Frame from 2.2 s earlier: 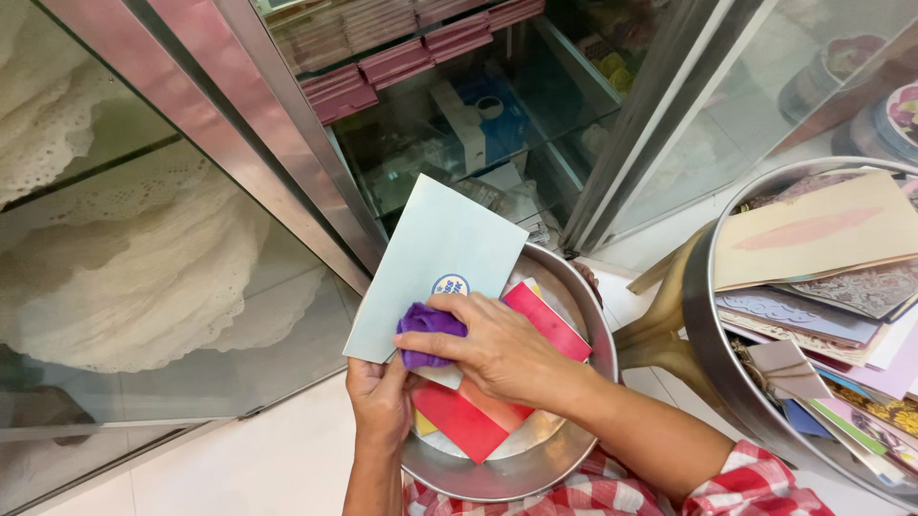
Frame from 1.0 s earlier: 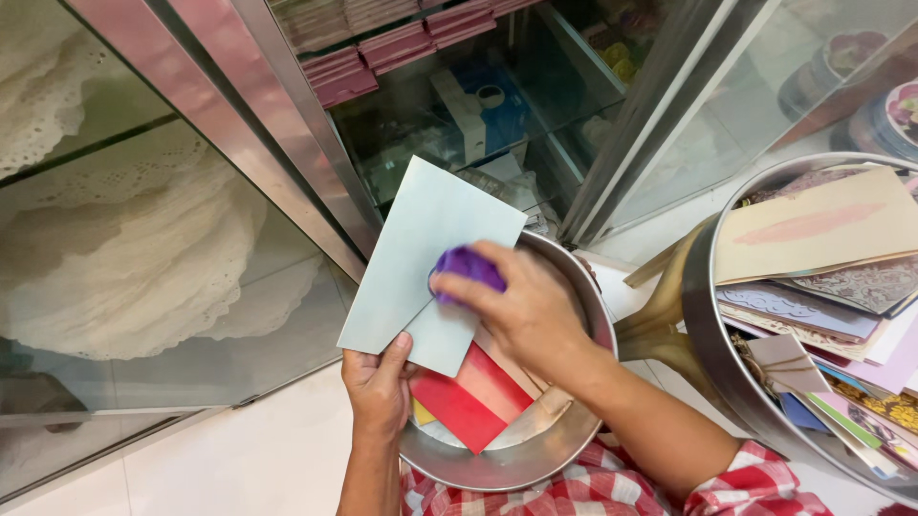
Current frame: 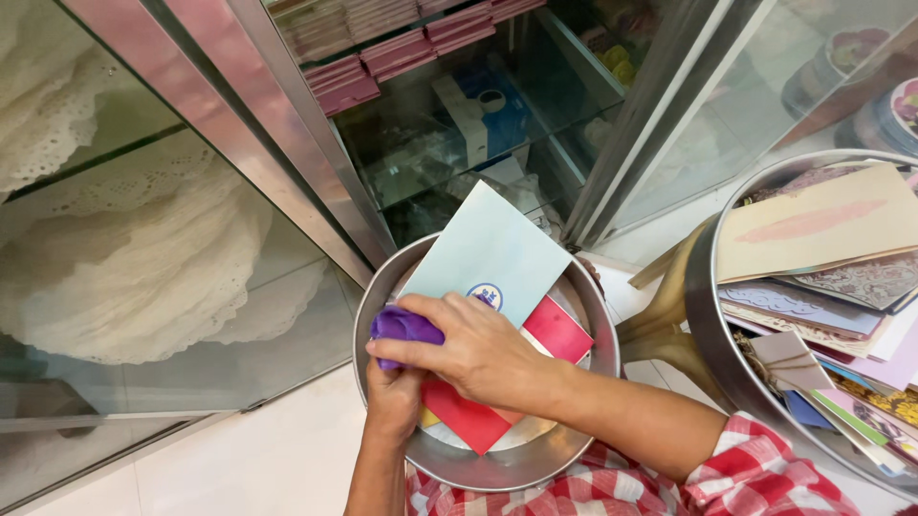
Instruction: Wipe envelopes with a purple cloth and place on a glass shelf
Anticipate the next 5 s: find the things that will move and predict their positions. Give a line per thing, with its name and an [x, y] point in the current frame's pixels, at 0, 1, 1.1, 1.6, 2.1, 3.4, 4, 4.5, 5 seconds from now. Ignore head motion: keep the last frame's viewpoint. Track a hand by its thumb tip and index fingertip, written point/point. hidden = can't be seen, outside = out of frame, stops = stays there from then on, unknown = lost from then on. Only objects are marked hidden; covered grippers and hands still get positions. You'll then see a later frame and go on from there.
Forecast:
rolled purple cloth: [404, 331] [601, 294] [605, 296] [620, 211] [575, 76] outside outside [523, 82] [551, 189]
light blue envelope with round sticker: [479, 275] [469, 296] [475, 294] [521, 150] outside outside outside outside hidden
left hand: [429, 349]/[425, 332] [388, 318]/[357, 272] [397, 308]/[368, 262] [428, 207]/[410, 175] [487, 233]/[488, 195] [490, 214]/[496, 179] [493, 215]/[503, 178] [470, 213]/[475, 185] [448, 267]/[458, 243]
right hand: [420, 349]/[374, 347] [581, 239]/[532, 237] [555, 254]/[541, 240] [605, 153]/[601, 137] [604, 10]/[609, 11] outside outside [517, 49]/[541, 35] [535, 175]/[557, 129]

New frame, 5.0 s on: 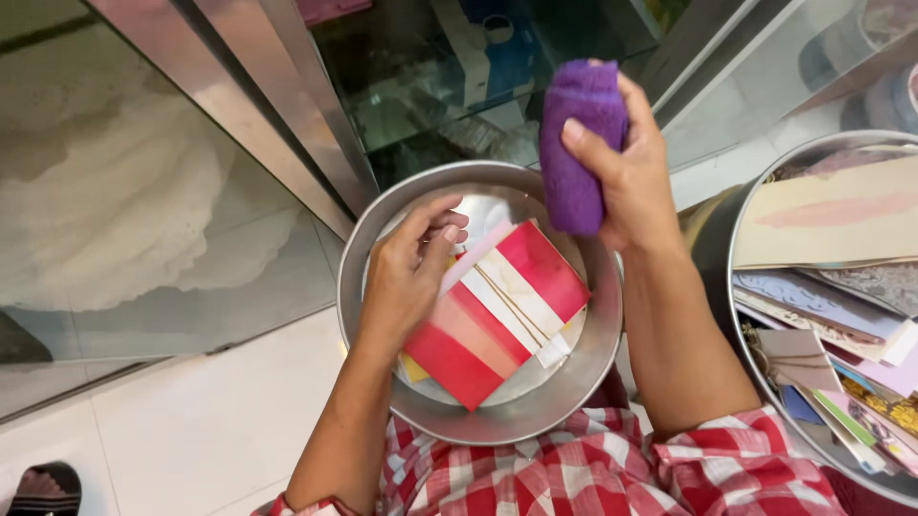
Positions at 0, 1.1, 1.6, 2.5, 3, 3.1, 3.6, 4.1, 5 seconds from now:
rolled purple cloth: [579, 146] [582, 218] [586, 216] [595, 209] [609, 152] [563, 141] [510, 135] [528, 158] [450, 204]
red envelope with white band and twine: [495, 312] [495, 312] [496, 314] [511, 328] [461, 190] [477, 208] [478, 221] [478, 217] [505, 203]
left hand: [449, 230]/[461, 201] [453, 312]/[439, 294] [454, 337]/[447, 304] [476, 402]/[472, 329] [409, 263]/[388, 229] [427, 259]/[408, 230] [454, 260]/[417, 212] [453, 278]/[439, 263] [464, 298]/[450, 263]
right hand: [566, 128]/[596, 70] [574, 200]/[597, 153] [583, 199]/[602, 154] [601, 192]/[609, 147] [590, 161]/[629, 75] [547, 155]/[559, 80] [515, 171]/[508, 102] [531, 181]/[520, 125] [444, 233]/[424, 172]

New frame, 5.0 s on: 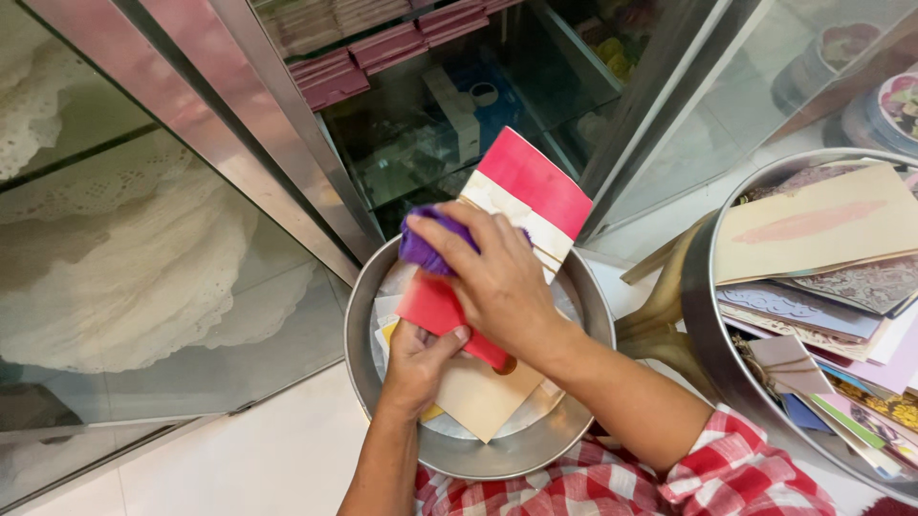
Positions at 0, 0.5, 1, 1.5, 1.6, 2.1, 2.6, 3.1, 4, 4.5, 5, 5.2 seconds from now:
rolled purple cloth: [436, 244] [489, 256] [505, 179] [515, 174] [536, 163] [552, 193] [550, 226] [548, 132] [414, 55] [423, 52] [438, 58] [449, 67]
red envelope with white band and twine: [496, 244] [436, 220] [478, 244] [479, 244] [470, 240] [462, 225] [457, 185] [453, 37] outside outside outside outside
left hand: [464, 332]/[449, 301] [424, 310]/[404, 287] [455, 330]/[446, 311] [450, 326]/[436, 302] [443, 325]/[427, 294] [440, 315]/[419, 284] [442, 278]/[416, 248] [452, 126]/[414, 102] outside outside [284, 25]/outside outside
right hand: [434, 269]/[411, 219] [500, 283]/[462, 234] [534, 204]/[486, 154] [494, 205]/[496, 153] [532, 186]/[521, 142] [557, 216]/[539, 170] [543, 228]/[534, 176] [536, 98]/[550, 59] [399, 30]/outside [409, 27]/outside [415, 34]/outside [435, 41]/[438, 6]

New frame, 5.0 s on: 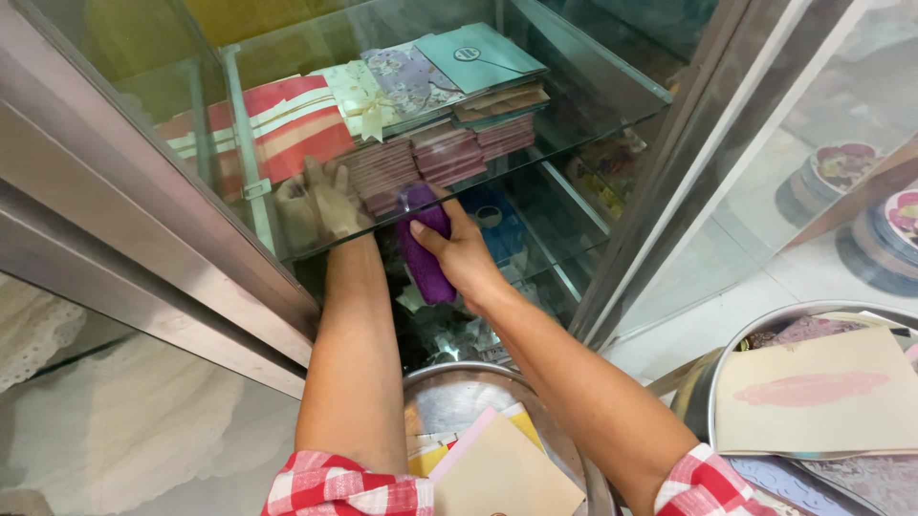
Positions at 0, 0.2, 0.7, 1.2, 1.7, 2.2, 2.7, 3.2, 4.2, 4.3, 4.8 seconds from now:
rolled purple cloth: [425, 242] [435, 249] [469, 262] [515, 338] [497, 447] [511, 446] [532, 433] [519, 434] [456, 413] [424, 462] [446, 415]
cream envelope with wax seal: [503, 476] [503, 476] [503, 476] [503, 476] [503, 476] [500, 493] [516, 510] [480, 453] [476, 422] stops
left hand: [303, 195]/[294, 171] [311, 166]/[297, 173] [358, 190]/[333, 182] [457, 366]/[465, 338] [408, 514]/[414, 493] outside/[414, 514] outside outside/[396, 507] outside/[382, 487] stops
right hand: [404, 227]/[409, 188] [421, 231]/[426, 200] [452, 241]/[466, 207] [508, 322]/[523, 278] [483, 433]/[489, 379] [501, 431]/[509, 381] [528, 421]/[542, 370] [509, 425]/[527, 376] [467, 434]/[440, 398] [438, 480]/[400, 446] [456, 439]/[429, 400]

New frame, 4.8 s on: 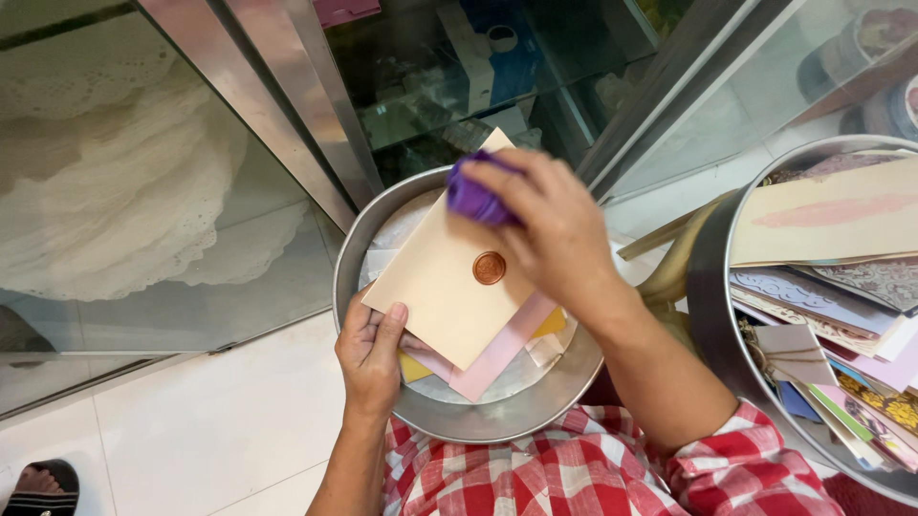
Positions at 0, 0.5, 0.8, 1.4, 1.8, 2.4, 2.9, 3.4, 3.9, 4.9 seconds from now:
rolled purple cloth: [483, 191] [479, 226] [516, 196] [505, 224] [522, 193] [482, 189] [410, 294] [414, 332] [448, 313] [526, 196]
cream envelope with wax seal: [469, 251] [464, 249] [462, 250] [447, 240] [457, 243] [465, 247] [456, 234] [443, 230] [441, 226] [467, 248]
left hand: [393, 309]/[387, 283] [389, 308]/[380, 280] [387, 310]/[378, 282] [378, 308]/[369, 283] [387, 310]/[376, 283] [394, 311]/[385, 282] [378, 306]/[371, 280] [373, 305]/[360, 277] [373, 304]/[359, 277] [395, 309]/[386, 280]
right hand: [489, 221]/[468, 168] [485, 251]/[459, 204] [516, 220]/[502, 172] [508, 247]/[488, 202] [524, 221]/[509, 169] [494, 222]/[469, 168] [423, 322]/[385, 279] [430, 341]/[388, 321] [472, 330]/[421, 305] [526, 224]/[516, 174]

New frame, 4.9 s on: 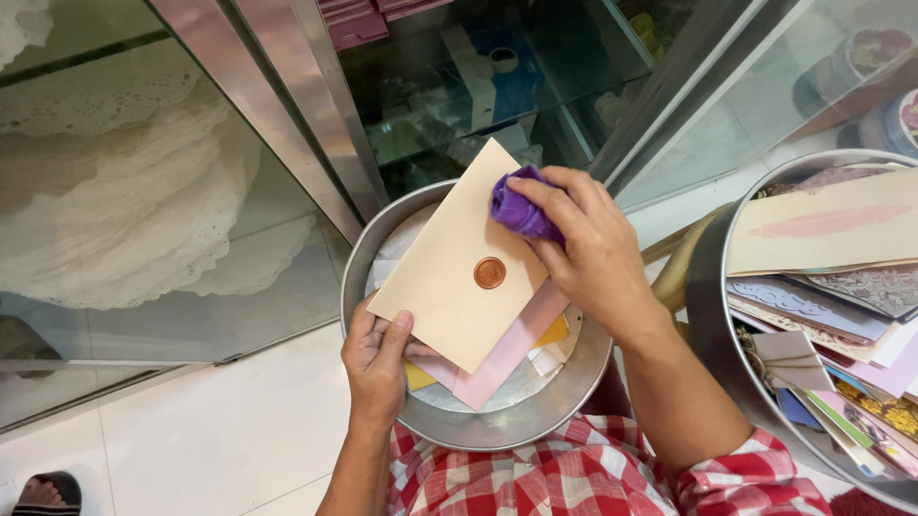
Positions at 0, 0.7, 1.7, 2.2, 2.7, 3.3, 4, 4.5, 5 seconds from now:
rolled purple cloth: [525, 205] [525, 186] [597, 77] [499, 6] outside outside [502, 34] [532, 188] [549, 234]
cream envelope with wax seal: [469, 257] [473, 260] outside outside outside outside hidden hidden hidden
left hand: [399, 316]/[391, 288] [406, 311]/[398, 283] [434, 26]/[402, 12] outside outside outside [453, 100]/[455, 41] [444, 243]/[453, 223] [436, 323]/[423, 293]
right hand: [526, 232]/[515, 184] [525, 211]/[515, 159] [605, 34]/[621, 22] outside outside outside outside [509, 172]/[528, 125] [535, 218]/[551, 177]

